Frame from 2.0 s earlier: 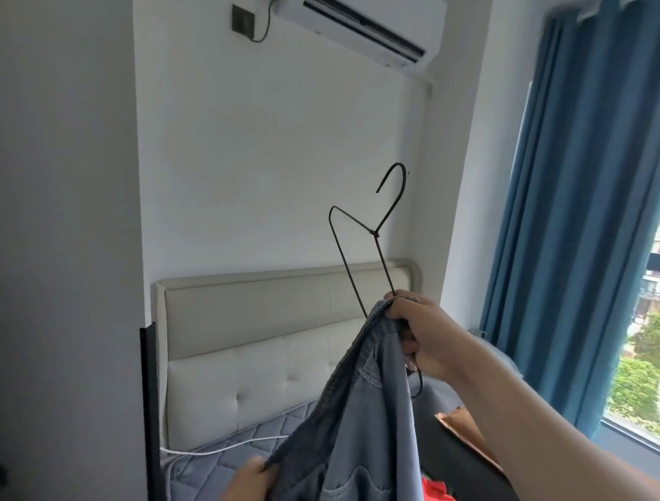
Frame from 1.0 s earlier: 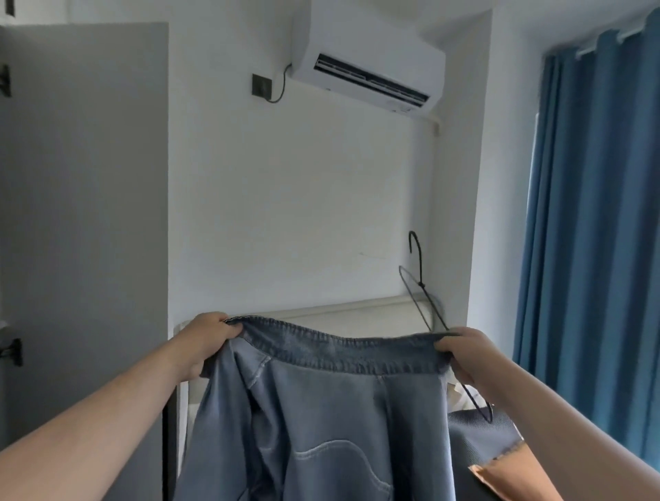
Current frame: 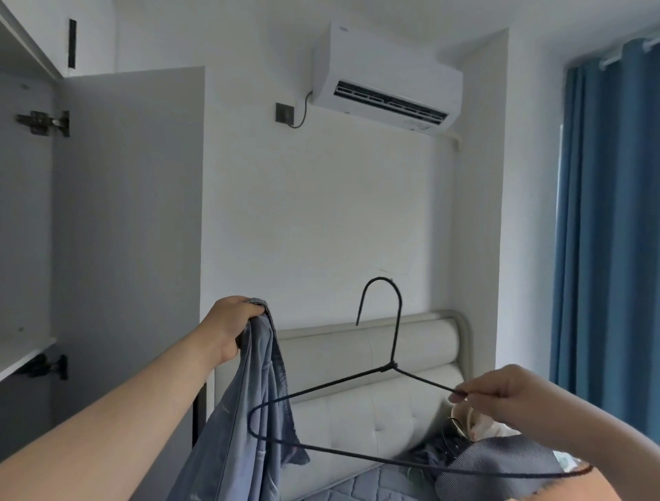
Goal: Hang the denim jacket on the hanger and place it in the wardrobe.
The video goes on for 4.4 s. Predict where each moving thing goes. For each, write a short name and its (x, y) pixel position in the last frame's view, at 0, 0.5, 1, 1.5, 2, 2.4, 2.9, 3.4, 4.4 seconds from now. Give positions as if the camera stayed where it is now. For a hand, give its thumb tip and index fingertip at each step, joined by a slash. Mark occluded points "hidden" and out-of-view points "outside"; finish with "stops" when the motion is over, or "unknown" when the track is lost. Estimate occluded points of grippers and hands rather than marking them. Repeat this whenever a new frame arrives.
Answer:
blue denim jacket: (245, 424) (240, 416) (255, 409) (227, 416) (239, 417) (248, 419) (277, 415) (331, 413) (346, 403)
black wire hanger: (392, 367) (389, 345) (349, 324) (328, 308) (332, 286) (308, 280) (323, 298) (322, 348) (330, 288)
left hand: (261, 313)/(264, 313) (252, 293)/(253, 288) (301, 300)/(311, 298) (279, 294)/(273, 306) (282, 282)/(269, 291) (261, 279)/(250, 292) (302, 297)/(274, 303) (304, 343)/(273, 340) (307, 288)/(276, 290)
right hand: (462, 402)/(445, 399) (458, 375)/(443, 379) (406, 365)/(394, 362) (447, 345)/(429, 358) (275, 438)/(271, 441) (330, 412)/(324, 421) (373, 413)/(370, 418) (410, 360)/(405, 351) (441, 361)/(437, 352)

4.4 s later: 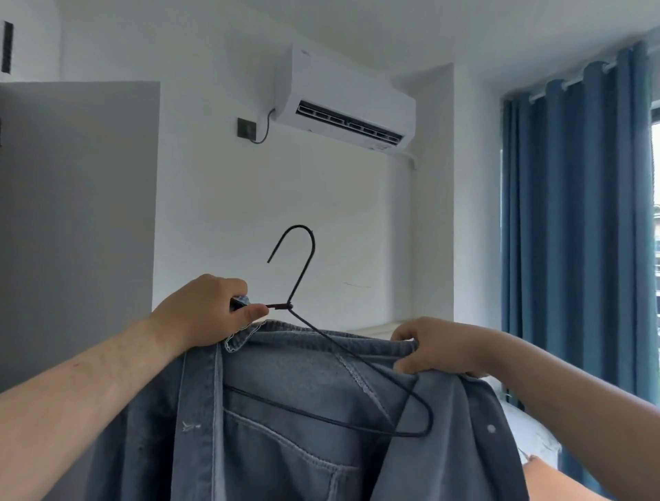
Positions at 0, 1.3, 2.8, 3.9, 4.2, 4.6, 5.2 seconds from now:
blue denim jacket: (304, 424) (300, 433) (341, 420) (352, 420) (336, 419) (341, 417) (346, 415)
black wire hanger: (289, 308) (338, 344) (400, 343) (366, 338) (345, 328) (351, 327) (367, 329)
left hand: (265, 308)/(233, 311) (290, 382)/(278, 344) (256, 367)/(246, 376) (309, 344)/(293, 355) (294, 340)/(278, 355) (297, 343)/(292, 353) (312, 334)/(296, 350)
right hand: (395, 374)/(392, 366) (308, 338)/(300, 366) (373, 329)/(397, 355) (393, 345)/(410, 362) (392, 369)/(391, 353) (400, 337)/(403, 348) (367, 339)/(376, 353)

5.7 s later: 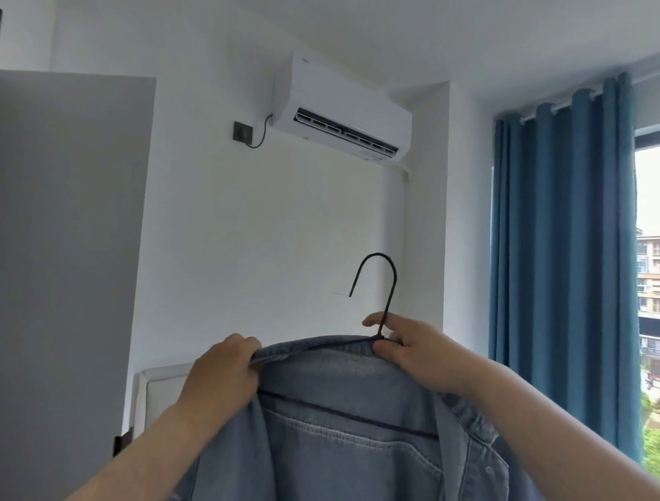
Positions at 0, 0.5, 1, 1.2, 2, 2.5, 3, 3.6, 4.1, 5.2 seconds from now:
blue denim jacket: (345, 434) (370, 429) (401, 434) (408, 443) (410, 444) (493, 483) outside outside hidden hidden
black wire hanger: (379, 337) (402, 338) (407, 346) (402, 346) (440, 339) (528, 356) outside outside hidden hidden
left hand: (247, 365)/(251, 369) (313, 390)/(300, 381) (349, 369)/(354, 356) (374, 391)/(373, 356) (398, 346)/(399, 344) (446, 380)/(439, 376) (515, 457)/(532, 449) outside outside unknown
right hand: (370, 341)/(358, 322) (395, 343)/(388, 351) (402, 354)/(390, 335) (399, 355)/(397, 350) (477, 385)/(486, 363) (550, 399)/(614, 437) outside outside unknown

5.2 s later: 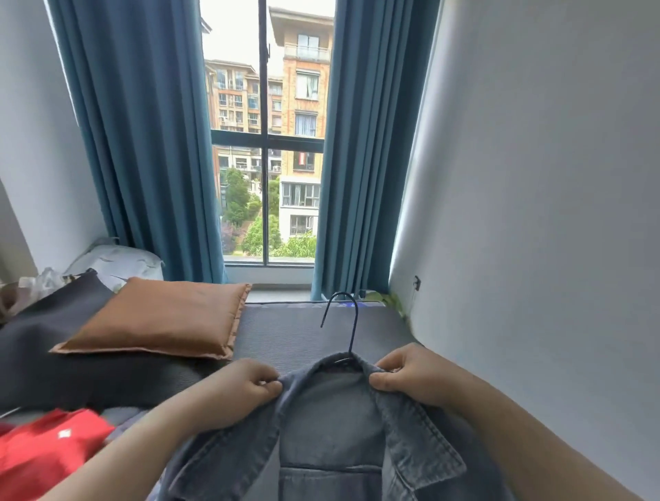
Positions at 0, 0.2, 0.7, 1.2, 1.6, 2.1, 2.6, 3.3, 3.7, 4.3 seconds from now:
blue denim jacket: (330, 449) (335, 466) (315, 492) outside outside outside outside outside outside outside
black wire hanger: (350, 355) (344, 393) (321, 405) (315, 428) stops
left hand: (279, 384)/(259, 399) (294, 419)/(283, 431) (283, 419)/(283, 424) (285, 438)/(282, 441) (273, 500)/(264, 494) (315, 487)/(321, 485) outside outside outside outside
right hand: (368, 379)/(374, 388) (359, 411)/(376, 419) (334, 418)/(333, 421) (326, 439)/(329, 438) (319, 490)/(326, 489) (330, 475)/(333, 475) (327, 477)/(319, 470) outside outside outside

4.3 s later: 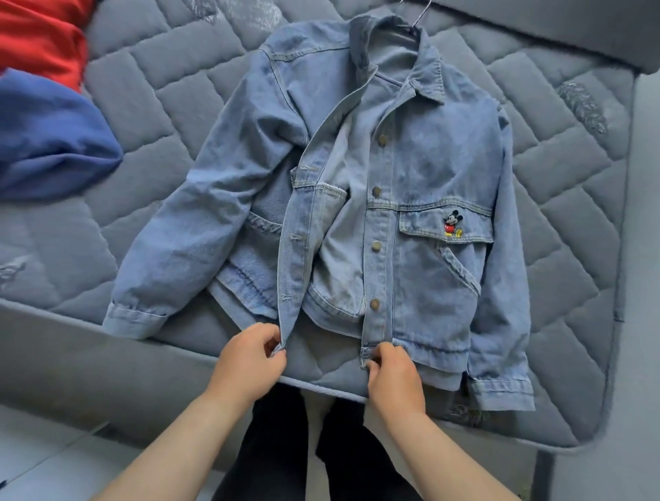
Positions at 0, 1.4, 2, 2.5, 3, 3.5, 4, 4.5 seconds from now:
left hand: (281, 351)/(276, 354) (324, 300)/(323, 303) (346, 303)/(354, 309) (340, 306)/(360, 301) (361, 304)/(365, 309) (357, 308)/(359, 300) (347, 298)/(347, 303) (342, 300)/(352, 305)
right hand: (373, 357)/(374, 358) (354, 296)/(352, 299) (359, 304)/(357, 302) (359, 304)/(358, 302) (352, 295)/(358, 300) (365, 300)/(366, 302) (359, 301)/(357, 297) (356, 307)/(358, 300)

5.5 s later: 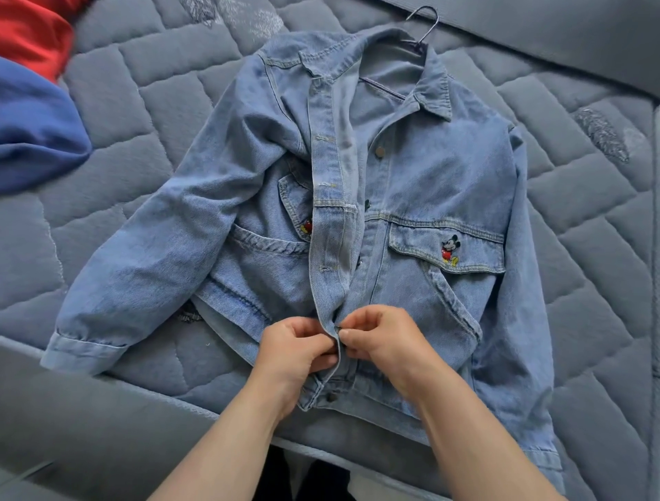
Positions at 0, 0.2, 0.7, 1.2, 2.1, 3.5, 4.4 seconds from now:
blue denim jacket: (351, 222) (351, 221) (352, 220) (351, 221) (350, 222) (344, 218) (360, 213)
left hand: (339, 339)/(342, 333) (335, 342)/(342, 337) (337, 339)/(340, 337) (338, 340)/(335, 334) (335, 330)/(338, 329) (304, 248)/(305, 257) (349, 261)/(355, 254)
right hand: (335, 336)/(340, 330) (338, 318)/(342, 331) (356, 337)/(355, 337) (345, 348)/(338, 332) (347, 335)/(340, 331) (359, 261)/(354, 259) (370, 266)/(374, 266)

